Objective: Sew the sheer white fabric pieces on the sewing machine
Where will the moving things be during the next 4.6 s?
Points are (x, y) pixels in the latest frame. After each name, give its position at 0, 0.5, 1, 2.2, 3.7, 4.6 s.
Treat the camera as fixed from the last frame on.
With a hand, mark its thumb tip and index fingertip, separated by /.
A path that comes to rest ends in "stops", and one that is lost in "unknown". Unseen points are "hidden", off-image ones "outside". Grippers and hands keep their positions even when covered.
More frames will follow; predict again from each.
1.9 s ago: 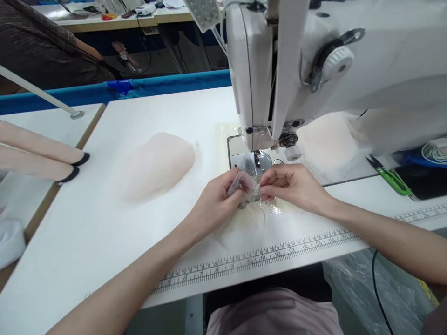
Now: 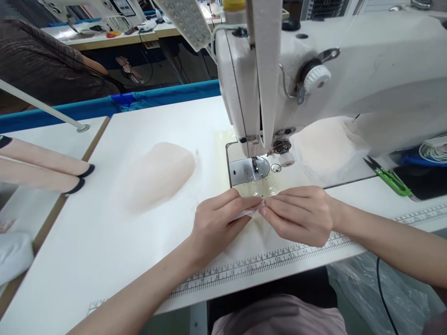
sheer white fabric piece: (254, 211) (250, 196) (259, 197) (256, 193) (257, 191) (260, 190)
left hand: (250, 204)/(260, 202) (254, 199)/(248, 188) (256, 207)/(269, 193) (255, 192)/(261, 177) (239, 196)/(249, 199) (253, 200)/(264, 189)
right hand: (267, 215)/(263, 225) (263, 191)/(262, 196) (268, 177)/(262, 181) (280, 175)/(270, 178) (270, 182)/(263, 187) (272, 183)/(268, 191)

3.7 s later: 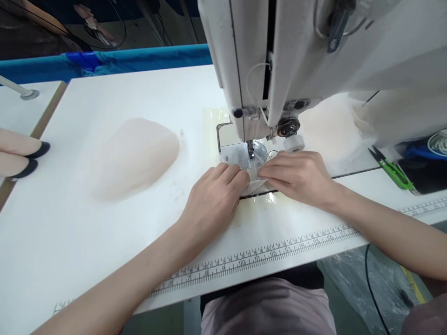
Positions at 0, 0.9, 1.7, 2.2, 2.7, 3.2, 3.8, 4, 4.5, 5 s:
sheer white fabric piece: (253, 181) (255, 180) (252, 173) (253, 171) (251, 170) (250, 164) (246, 173) (248, 173) (253, 167) (254, 167)
left hand: (231, 186)/(243, 190) (248, 191)/(260, 179) (244, 178)/(259, 168) (243, 179)/(256, 168) (244, 173)/(254, 163) (255, 186)/(244, 153) (227, 170)/(249, 165) (230, 171)/(251, 164) (241, 182)/(257, 170) (239, 180)/(257, 170)
right hand: (267, 171)/(259, 176) (270, 173)/(264, 181) (264, 168)/(260, 169) (262, 171)/(261, 168) (260, 166)/(259, 160) (266, 163)/(259, 157) (266, 179)/(250, 179) (261, 180)/(255, 174) (263, 167)/(259, 156) (263, 166)/(258, 155)

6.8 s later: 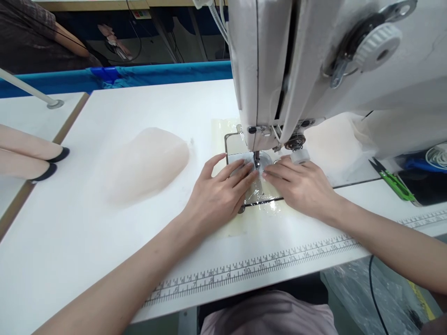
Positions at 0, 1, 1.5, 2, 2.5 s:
sheer white fabric piece: (258, 176) (257, 171) (257, 164) (259, 182) (248, 208)
left hand: (245, 185)/(259, 171) (247, 181)/(259, 164) (247, 179)/(255, 159) (253, 190)/(262, 177) (236, 192)/(226, 200)
right hand: (281, 175)/(267, 177) (277, 172)/(265, 173) (280, 169)/(264, 167) (272, 193)/(266, 194) (274, 222)/(259, 200)

